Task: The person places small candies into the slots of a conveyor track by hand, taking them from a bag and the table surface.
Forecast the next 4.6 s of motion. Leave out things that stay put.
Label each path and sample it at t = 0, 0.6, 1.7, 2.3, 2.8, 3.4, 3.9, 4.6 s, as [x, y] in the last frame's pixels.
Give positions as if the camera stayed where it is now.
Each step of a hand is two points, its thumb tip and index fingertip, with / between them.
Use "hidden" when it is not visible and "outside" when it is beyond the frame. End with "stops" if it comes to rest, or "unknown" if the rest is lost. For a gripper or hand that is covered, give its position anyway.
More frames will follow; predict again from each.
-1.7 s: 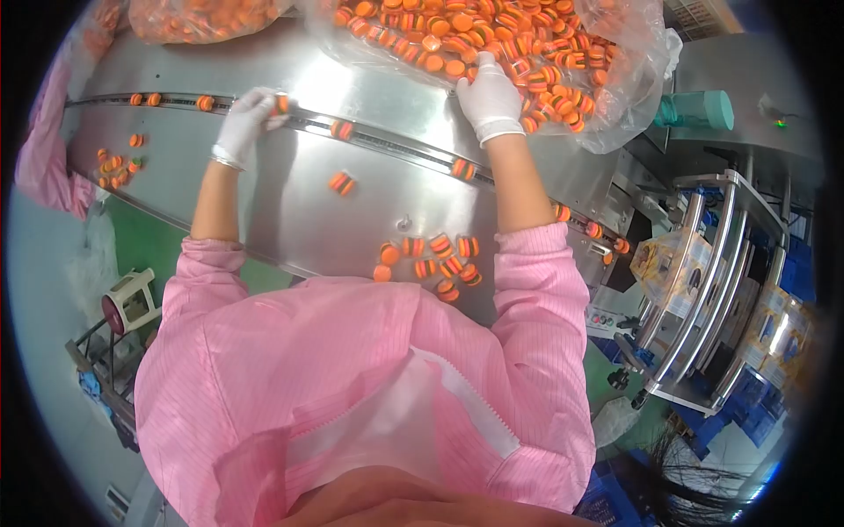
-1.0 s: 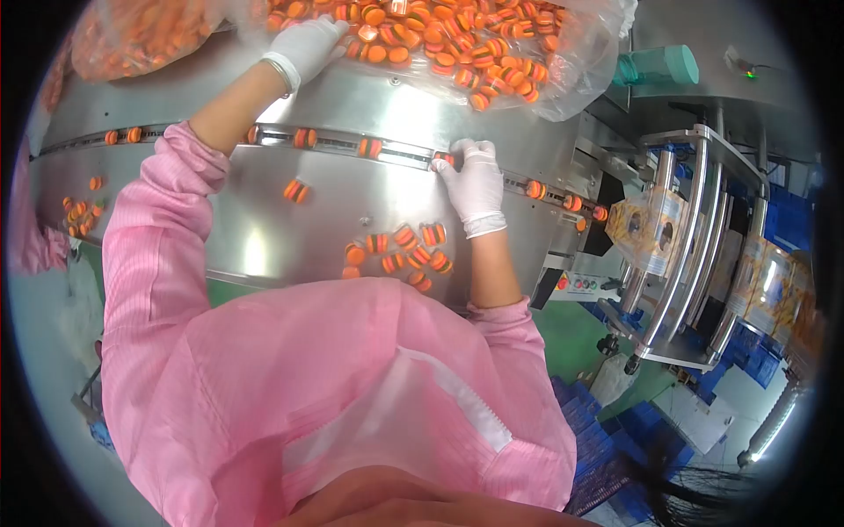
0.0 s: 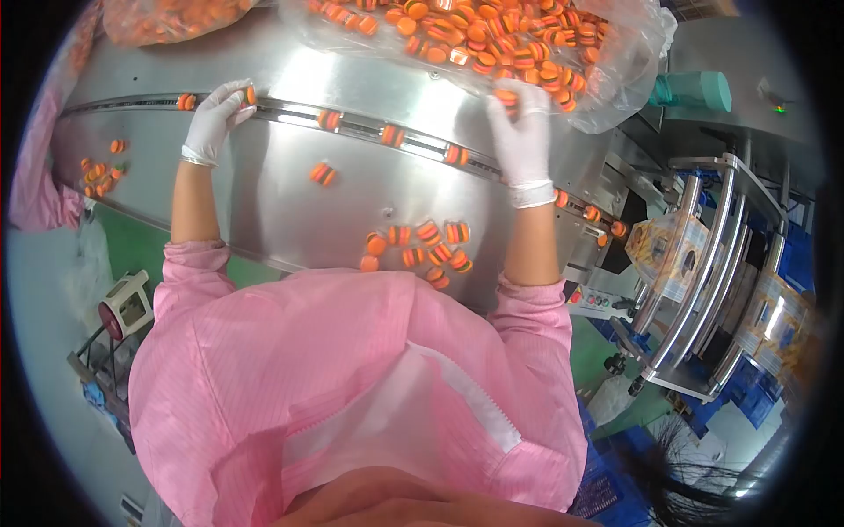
orange burger-shaped candy: [249, 95] [214, 104] hidden hidden hidden hidden hidden hidden
orange burger-shaped candy: [505, 99] [371, 126] hidden hidden hidden hidden hidden hidden
orange burger-shaped candy: hidden hidden [328, 12] [250, 108] hidden hidden hidden hidden
orange burger-shaped candy: hidden hidden hidden [422, 63] [344, 123] hidden hidden hidden
orange burger-shaped candy: hidden hidden hidden hidden hidden [416, 49] [365, 127] hidden
left hand: [238, 93]/[247, 83] [205, 95]/[204, 95] [337, 19]/[340, 10] [248, 81]/[232, 74] [389, 41]/[384, 19] [250, 91]/[254, 87] [333, 11]/[325, 5] [283, 35]/[293, 32]
right hand: [492, 101]/[502, 87] [370, 138]/[379, 120] [414, 55]/[429, 50] [425, 74]/[431, 71] [354, 134]/[357, 130] [431, 55]/[433, 42] [362, 133]/[373, 123] [393, 63]/[400, 42]

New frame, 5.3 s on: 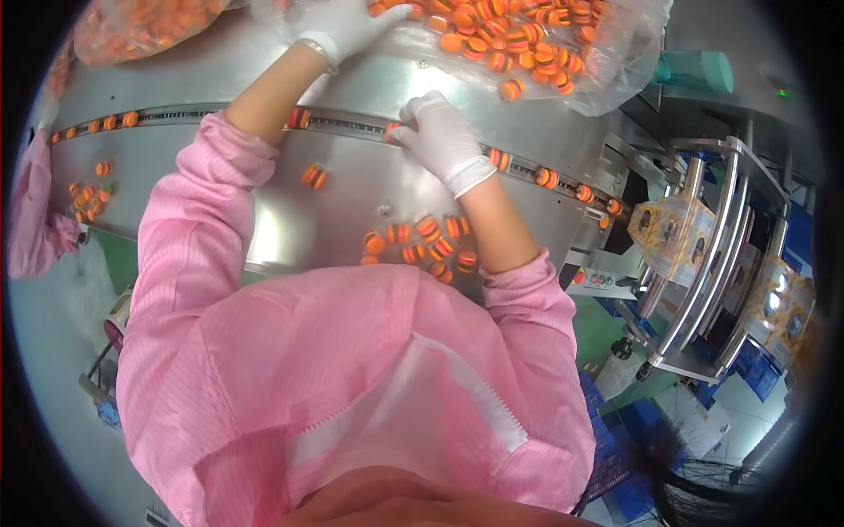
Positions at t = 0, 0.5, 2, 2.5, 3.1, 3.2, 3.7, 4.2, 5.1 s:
orange burger-shaped candy: hidden [298, 40] [291, 116] [193, 113] hidden hidden hidden hidden hidden
orange burger-shaped candy: hidden hidden hidden hidden hidden hidden [441, 133] [493, 201] [356, 132]
orange burger-shaped candy: hidden hidden hidden hidden hidden hidden hidden outside [194, 139]
left hand: [405, 14]/[360, 11] [293, 35]/[294, 29] [279, 102]/[286, 100] [182, 104]/[184, 100] [361, 4]/outside [382, 1]/outside [376, 9]/outside [367, 13]/outside [191, 139]/[192, 127]
right hand: [401, 134]/[413, 114] [445, 45]/[451, 37] [400, 135]/[397, 122] [422, 122]/[428, 91] [426, 32]/[428, 25] [427, 36]/[428, 28] [433, 142]/[432, 127] [489, 208]/[497, 194] [359, 128]/[373, 113]

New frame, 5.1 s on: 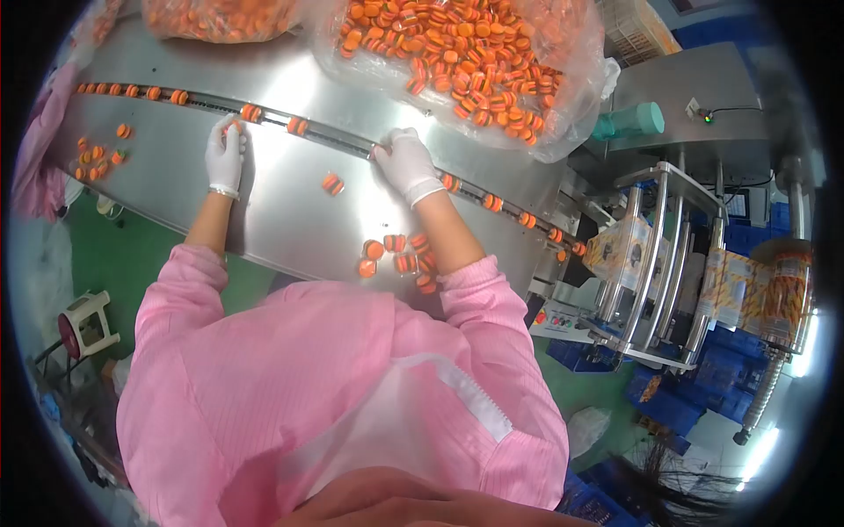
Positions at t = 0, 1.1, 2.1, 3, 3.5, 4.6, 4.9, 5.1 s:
orange burger-shaped candy: hidden hidden hidden hidden hidden hidden [513, 95] [531, 89]
right hand: [378, 150]/[389, 142] [425, 96]/[427, 85] [353, 202]/[350, 181] [529, 101]/[538, 84] [510, 97]/[535, 90] [510, 103]/[507, 89] [510, 104]/[515, 88] [527, 92]/[532, 85]

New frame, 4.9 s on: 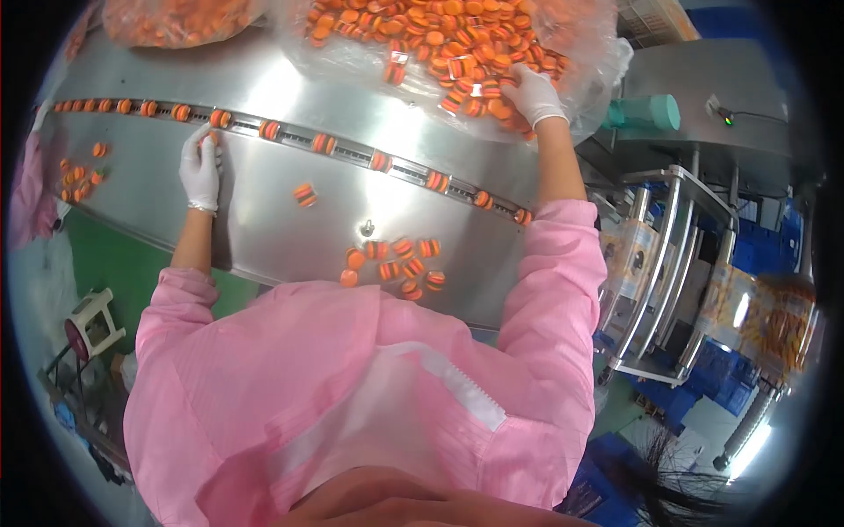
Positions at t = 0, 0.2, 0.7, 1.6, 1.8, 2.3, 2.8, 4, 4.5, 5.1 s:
orange burger-shaped candy: [212, 137] [212, 137] [218, 142] [223, 152] stops
orange burger-shaped candy: [510, 79] [531, 75] [526, 181] [380, 284] [373, 280] [316, 222] [223, 206] [227, 204] [233, 202] [234, 197]
orange burger-shaped candy: hidden hidden hidden hidden hidden hidden [429, 42] [408, 182] hidden hidden
left hand: [209, 138]/[210, 128] [210, 137]/[210, 127] [214, 140]/[212, 127] [369, 260]/[396, 264] [382, 287]/[399, 272] [325, 230]/[334, 215] [231, 204]/[230, 198] [236, 203]/[234, 188] [240, 202]/[236, 189] [242, 198]/[238, 184]
right hand: [507, 90]/[513, 71] [526, 79]/[532, 70] [540, 179]/[516, 166] [368, 291]/[379, 266] [361, 290]/[372, 270] [372, 280]/[393, 242] [431, 67]/[430, 55] [409, 187]/[405, 178] [446, 136]/[453, 120] [462, 71]/[480, 66]

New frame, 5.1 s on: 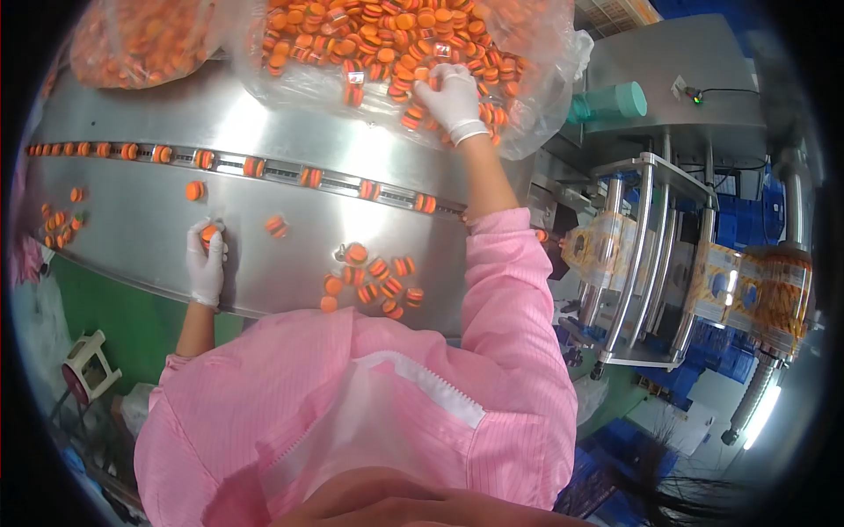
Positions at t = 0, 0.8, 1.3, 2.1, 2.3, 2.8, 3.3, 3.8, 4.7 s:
orange burger-shaped candy: [434, 82] [391, 160] stops
orange burger-shaped candy: hidden hidden hidden [456, 79] [455, 145] [451, 242] [460, 245] stops
left hand: [217, 234]/[212, 221] [217, 234]/[211, 220] [218, 235]/[211, 221] [219, 234]/[210, 219] [220, 234]/[212, 219] [219, 232]/[215, 219] [223, 232]/[212, 214] [224, 239]/[221, 226] [227, 242]/[226, 231]
right hand: [420, 85]/[437, 78] [391, 92]/[410, 68] [431, 94]/[440, 74] [464, 82]/[464, 71] [439, 141]/[448, 134] [437, 238]/[441, 227] [450, 238]/[453, 228] stops

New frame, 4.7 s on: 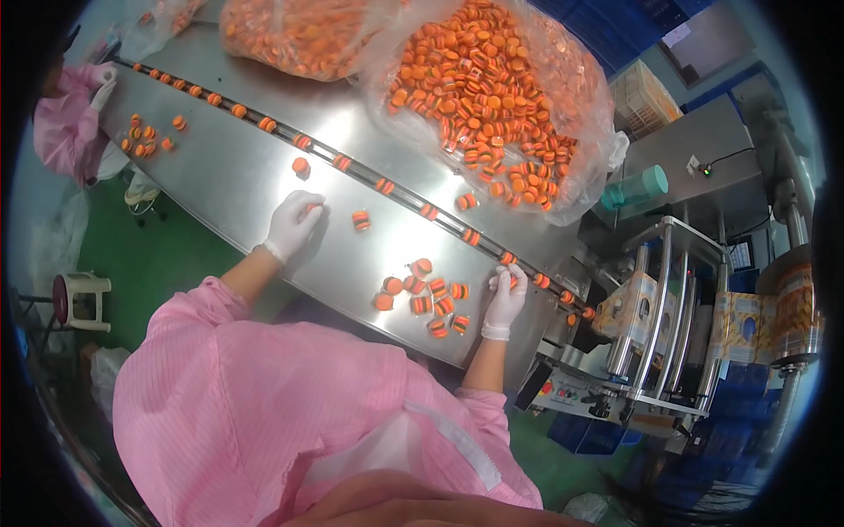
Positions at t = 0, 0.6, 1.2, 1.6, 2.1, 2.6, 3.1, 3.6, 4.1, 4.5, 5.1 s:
left hand: [317, 211]/[320, 204] [314, 208]/[314, 197] [320, 213]/[315, 195] [344, 207]/[341, 186] [441, 414]/[449, 398] [456, 449]/[465, 436] [417, 415]/[419, 401] [465, 335]/[476, 320] [459, 246]/[483, 227] [256, 84]/[288, 60] [303, 159]/[306, 153]

